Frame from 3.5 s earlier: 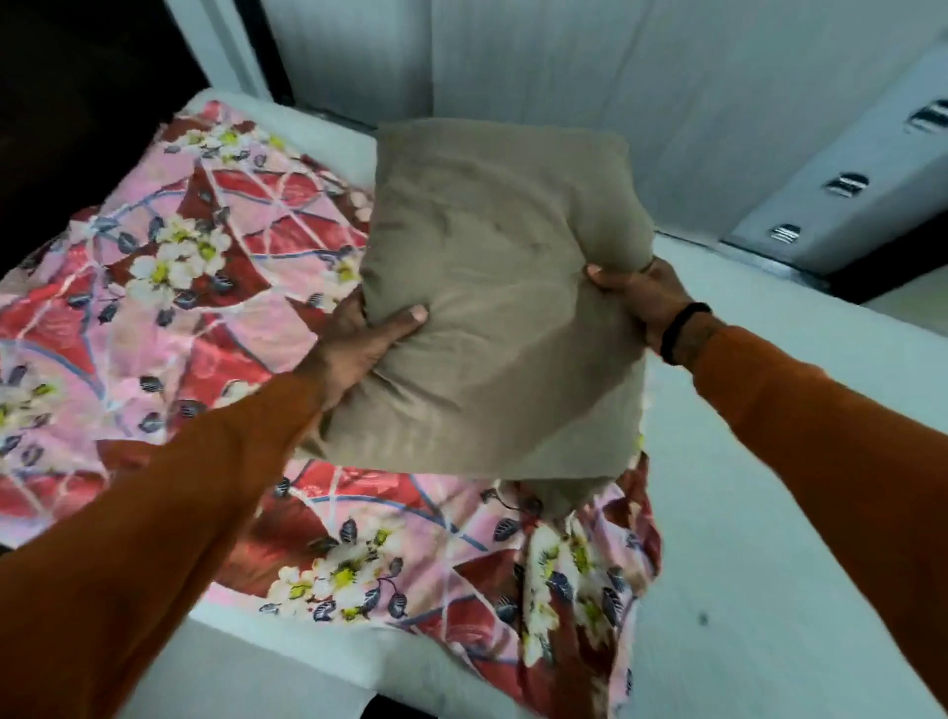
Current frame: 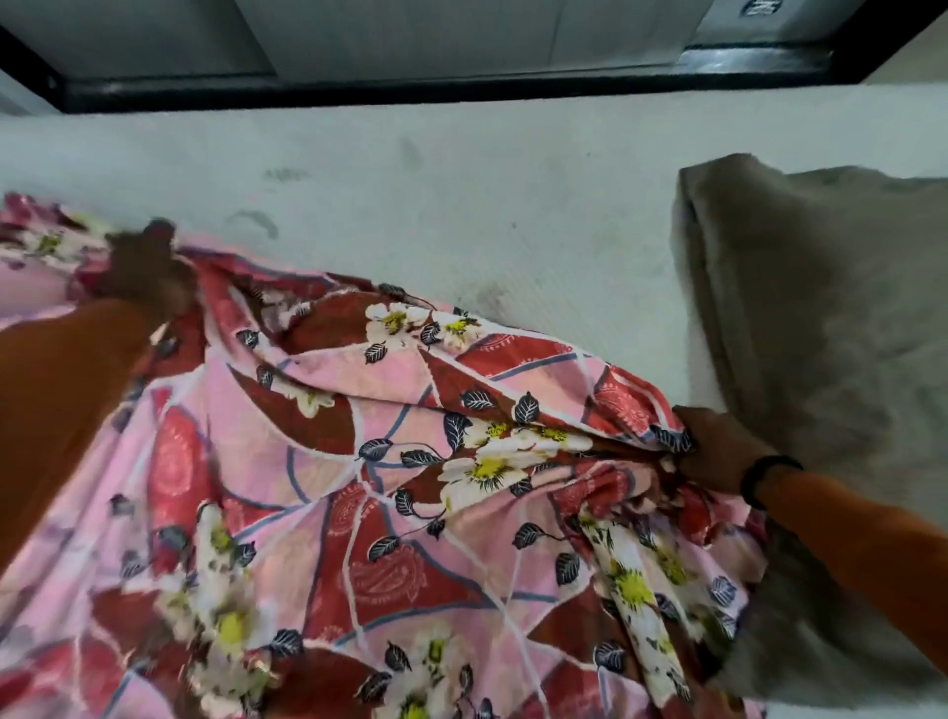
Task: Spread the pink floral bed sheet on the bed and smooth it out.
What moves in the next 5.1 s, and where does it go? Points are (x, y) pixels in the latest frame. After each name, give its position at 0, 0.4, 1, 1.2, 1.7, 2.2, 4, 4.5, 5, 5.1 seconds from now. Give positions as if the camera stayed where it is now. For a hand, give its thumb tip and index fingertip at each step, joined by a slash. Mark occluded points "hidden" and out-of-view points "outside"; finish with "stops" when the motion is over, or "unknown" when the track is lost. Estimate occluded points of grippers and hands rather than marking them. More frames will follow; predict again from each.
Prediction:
pink floral bed sheet: (385, 504) (440, 464) (546, 387) (506, 402) (495, 437) (553, 448) outside hidden hidden hidden

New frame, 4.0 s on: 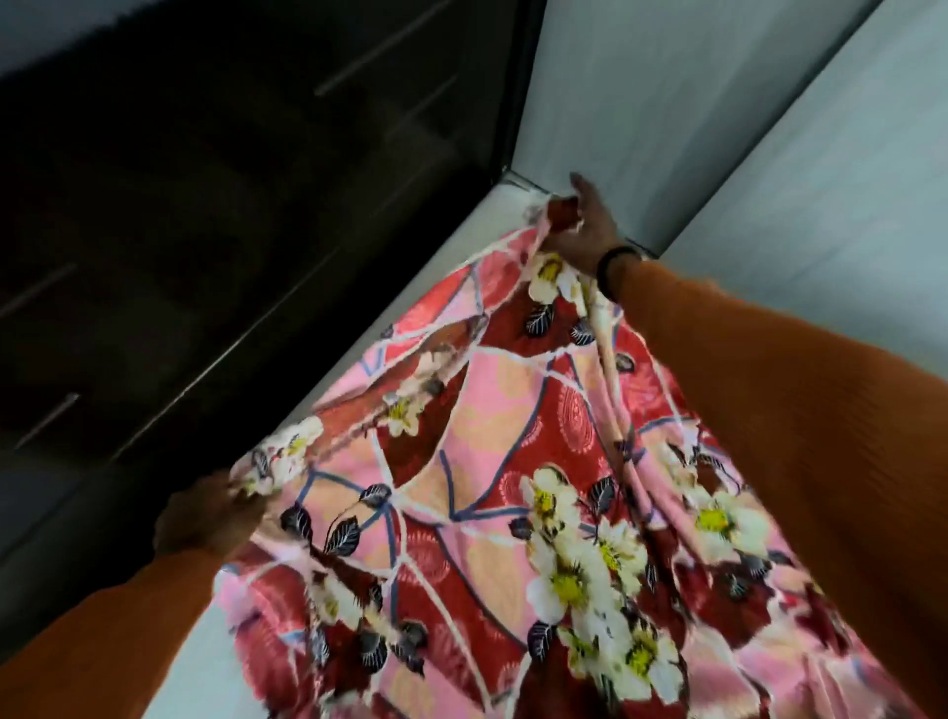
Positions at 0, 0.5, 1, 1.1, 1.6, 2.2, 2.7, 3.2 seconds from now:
pink floral bed sheet: (518, 519) hidden hidden hidden (527, 623) (461, 666) (540, 693) outside

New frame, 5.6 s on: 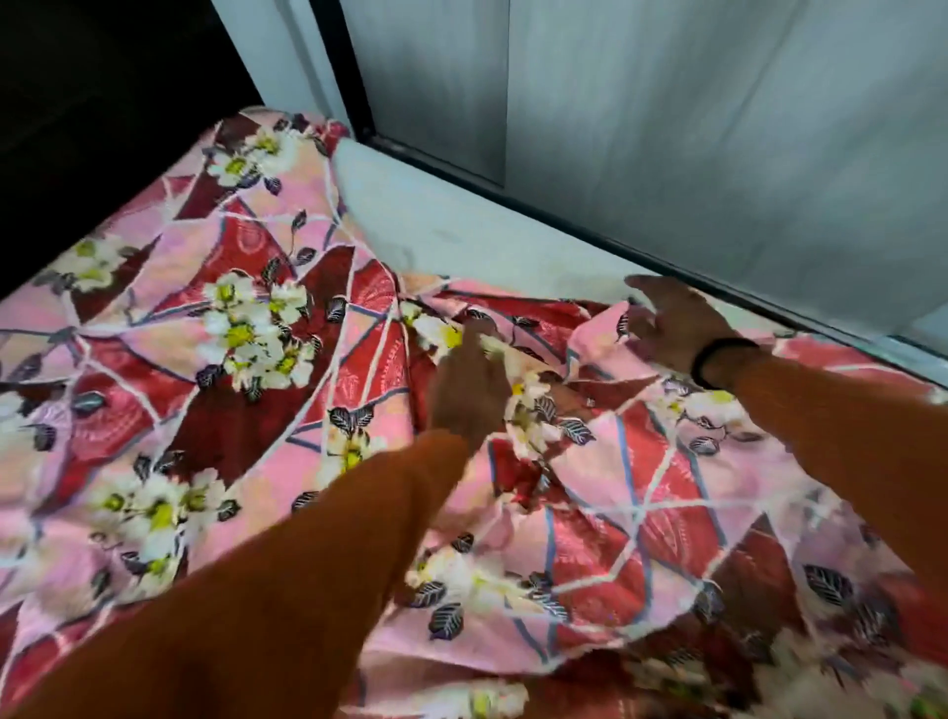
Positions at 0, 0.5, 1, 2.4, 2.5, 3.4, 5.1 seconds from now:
pink floral bed sheet: (430, 474) (429, 421) (419, 440) outside outside outside outside
olive-brown pillow: hidden hidden hidden outside outside (241, 455) (192, 680)
left hand: (502, 352)/(497, 331) (551, 263)/(546, 255) (612, 456)/(608, 423) unknown
right hand: (624, 313)/(634, 285) (738, 236)/(763, 255) (770, 366)/(801, 326) unknown

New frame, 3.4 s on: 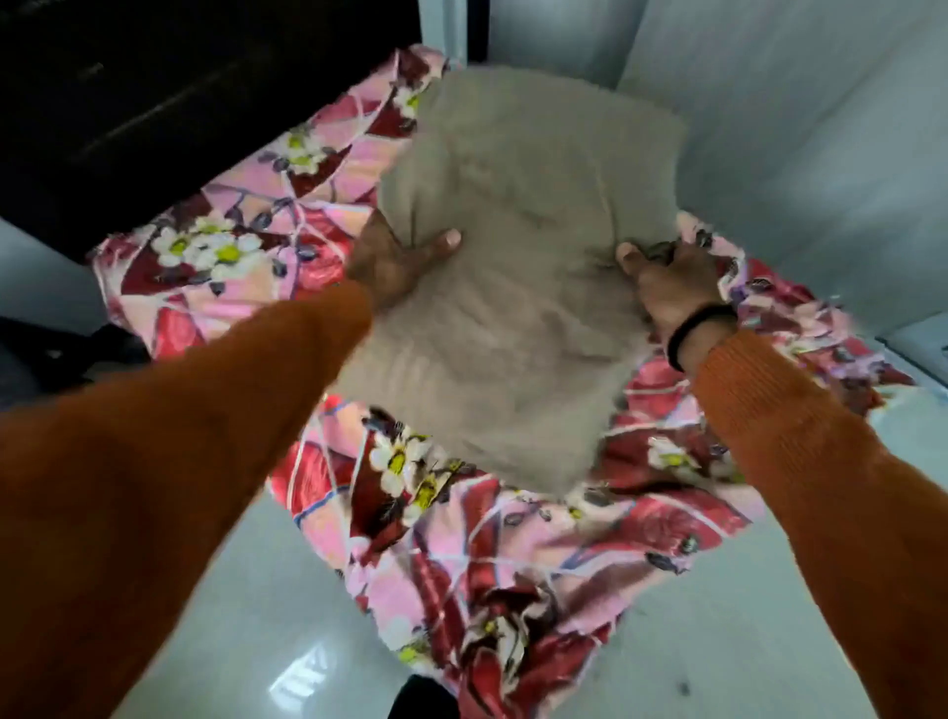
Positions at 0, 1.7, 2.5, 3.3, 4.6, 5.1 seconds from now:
pink floral bed sheet: (459, 504) (639, 599) outside outside (598, 627) (600, 670)
olive-brown pillow: (518, 274) (430, 371) stops
left hand: (460, 242)/(428, 211) outside outside outside (447, 591)/(404, 564) outside
right hand: (605, 245)/(619, 264) (772, 707)/(746, 667) outside outside (543, 606)/(540, 598) (618, 544)/(623, 507)

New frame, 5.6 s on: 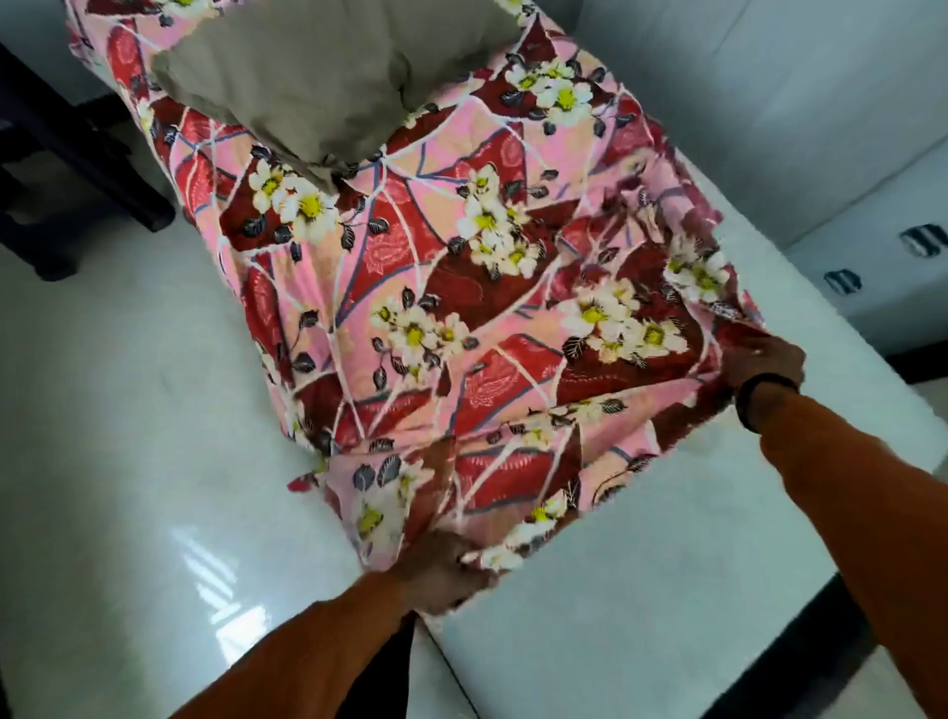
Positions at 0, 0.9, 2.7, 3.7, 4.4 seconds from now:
pink floral bed sheet: (459, 297) (573, 427) (760, 425) (656, 323) (654, 215)
left hand: (504, 584)/(476, 591) (699, 566)/(673, 565) outside (835, 305)/(816, 312) (768, 182)/(778, 198)
right hand: (718, 331)/(732, 338) (770, 451)/(803, 425) (854, 297)/(841, 299) (751, 207)/(744, 210) (683, 84)/(680, 91)

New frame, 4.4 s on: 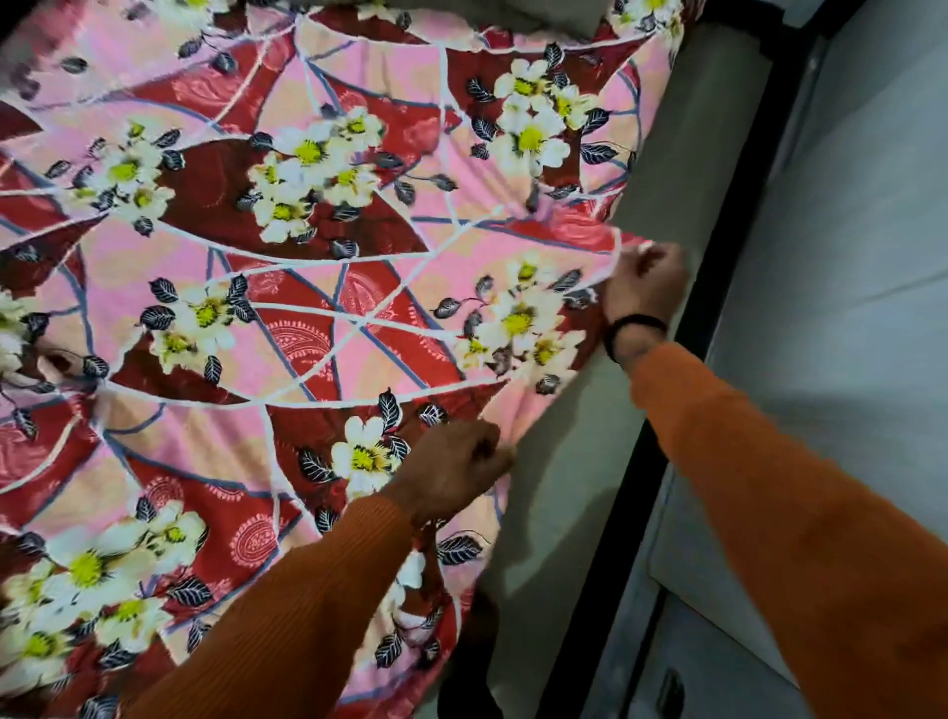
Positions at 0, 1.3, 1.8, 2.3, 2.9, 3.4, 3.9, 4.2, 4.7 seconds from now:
pink floral bed sheet: (296, 297) (197, 362) outside outside outside outside outside outside outside
left hand: (511, 449)/(480, 472) (369, 537)/(341, 469) outside outside outside outside outside outside outside
right hand: (635, 253)/(635, 261) (439, 399)/(526, 394) outside outside outside outside outside outside outside

